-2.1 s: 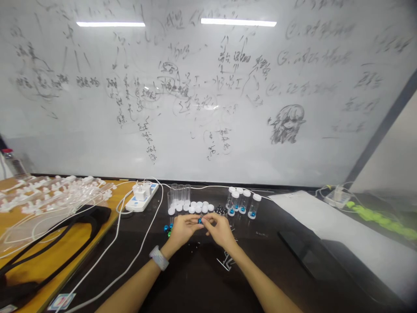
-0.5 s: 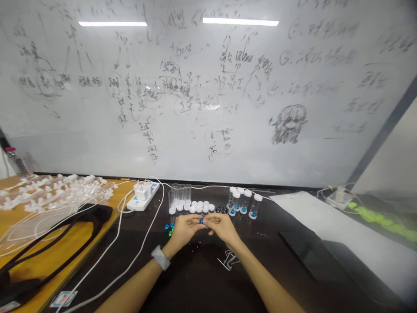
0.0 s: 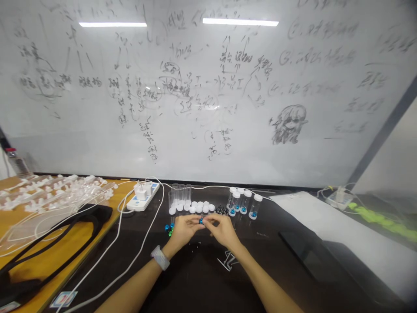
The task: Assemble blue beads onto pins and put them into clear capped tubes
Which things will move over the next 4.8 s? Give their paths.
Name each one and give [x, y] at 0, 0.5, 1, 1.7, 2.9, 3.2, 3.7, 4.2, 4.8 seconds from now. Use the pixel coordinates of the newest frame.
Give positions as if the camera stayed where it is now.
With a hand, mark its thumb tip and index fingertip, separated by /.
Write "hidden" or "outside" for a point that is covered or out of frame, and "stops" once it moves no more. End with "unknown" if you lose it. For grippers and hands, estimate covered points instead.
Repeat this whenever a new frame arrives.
small L-shaped metal key: hidden hidden [223, 264] [223, 265] [207, 219] [205, 220] [205, 222] hidden hidden
right hand: [203, 219]/[202, 222] [206, 220]/[202, 223] [205, 220]/[204, 224] [224, 264]/[222, 259] [207, 220]/[205, 220] [206, 221]/[204, 222] stops

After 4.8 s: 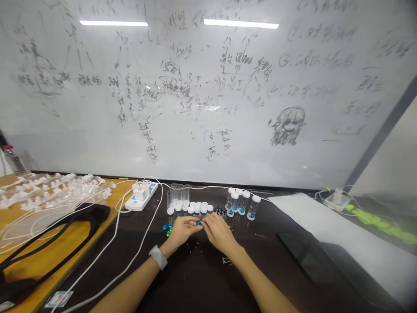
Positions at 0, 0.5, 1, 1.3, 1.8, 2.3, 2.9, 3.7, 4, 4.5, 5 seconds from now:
blue bead: [199, 223] [199, 224] [199, 223] [199, 223] [198, 221] [197, 223] [193, 218] [196, 212] [200, 213] stops
small L-shaped metal key: hidden hidden hidden hidden [201, 217] [200, 222] [201, 225] [206, 234] stops
small dark metal fitting: hidden hidden hidden hidden hidden hidden hidden hidden [215, 210] [209, 210] [204, 212]
left hand: [203, 228]/[200, 220] [203, 228]/[200, 221] [203, 228]/[200, 221] [203, 228]/[200, 221] [202, 226]/[200, 220] [201, 228]/[199, 222] [197, 222]/[195, 218] [201, 215]/[197, 210] [202, 212]/[199, 210] [199, 216]/[199, 211] [199, 217]/[198, 211]
right hand: [205, 223]/[202, 225] [205, 222]/[203, 225] [205, 223]/[204, 226] [205, 222]/[204, 225] [206, 223]/[200, 222] [204, 224]/[202, 225] [204, 225]/[203, 228] [218, 211]/[217, 211] [215, 212]/[212, 210] [211, 211]/[209, 211] [205, 214]/[204, 209]

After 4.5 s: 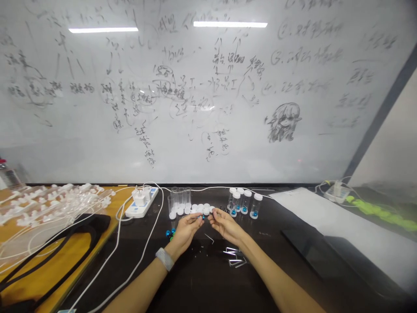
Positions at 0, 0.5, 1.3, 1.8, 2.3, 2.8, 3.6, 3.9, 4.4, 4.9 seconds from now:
small dark metal fitting: [211, 212] [206, 215] [206, 217] [206, 216] [198, 217] [190, 218] [197, 217] [200, 216] [203, 219] [204, 219]
right hand: [213, 213]/[211, 213] [208, 217]/[207, 212] [207, 219]/[209, 217] [208, 219]/[205, 214] [209, 217]/[208, 226] [199, 257]/[202, 261] [214, 224]/[207, 223] [213, 215]/[209, 210] [208, 220]/[208, 216] [208, 220]/[208, 216]

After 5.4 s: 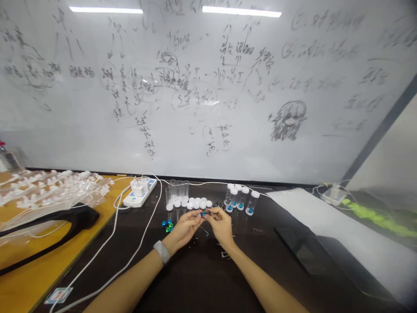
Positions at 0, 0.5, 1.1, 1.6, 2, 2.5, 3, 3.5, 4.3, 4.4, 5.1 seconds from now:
right hand: [205, 214]/[208, 212] [205, 215]/[205, 209] [207, 215]/[204, 209] [207, 213]/[204, 217] [205, 213]/[206, 226] [207, 211]/[205, 221] [208, 211]/[205, 220] [206, 214]/[204, 213] [208, 212]/[206, 217] [207, 214]/[205, 214] [207, 213]/[205, 214]

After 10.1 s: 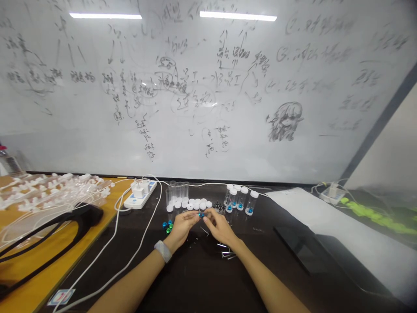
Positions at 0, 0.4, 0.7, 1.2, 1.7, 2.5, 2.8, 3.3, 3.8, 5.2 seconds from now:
blue bead: [201, 216] [202, 216] [202, 216] [202, 220] [206, 222] [210, 211] [204, 214] [196, 215] hidden [192, 222]
clear plastic tube: [169, 199] [169, 199] [169, 199] [169, 199] [171, 200] [190, 211] [195, 215] [198, 214] [200, 217] [201, 217]
small dark metal fitting: hidden hidden hidden [207, 213] [208, 215] [214, 208] [209, 211] [202, 214] hidden hidden
left hand: [200, 217]/[198, 213] [200, 217]/[199, 213] [202, 216]/[202, 214] [204, 218]/[208, 214] [181, 197]/[176, 198] [194, 213]/[194, 206] [200, 219]/[200, 210] [199, 219]/[199, 211] [201, 222]/[203, 213] [201, 223]/[202, 212]
right hand: [205, 217]/[204, 217] [205, 218]/[203, 217] [205, 217]/[203, 218] [211, 209]/[205, 205] [209, 211]/[210, 214] [222, 202]/[221, 204] [217, 207]/[217, 207] [208, 215]/[203, 214] [206, 218]/[197, 218] [214, 216]/[205, 214]

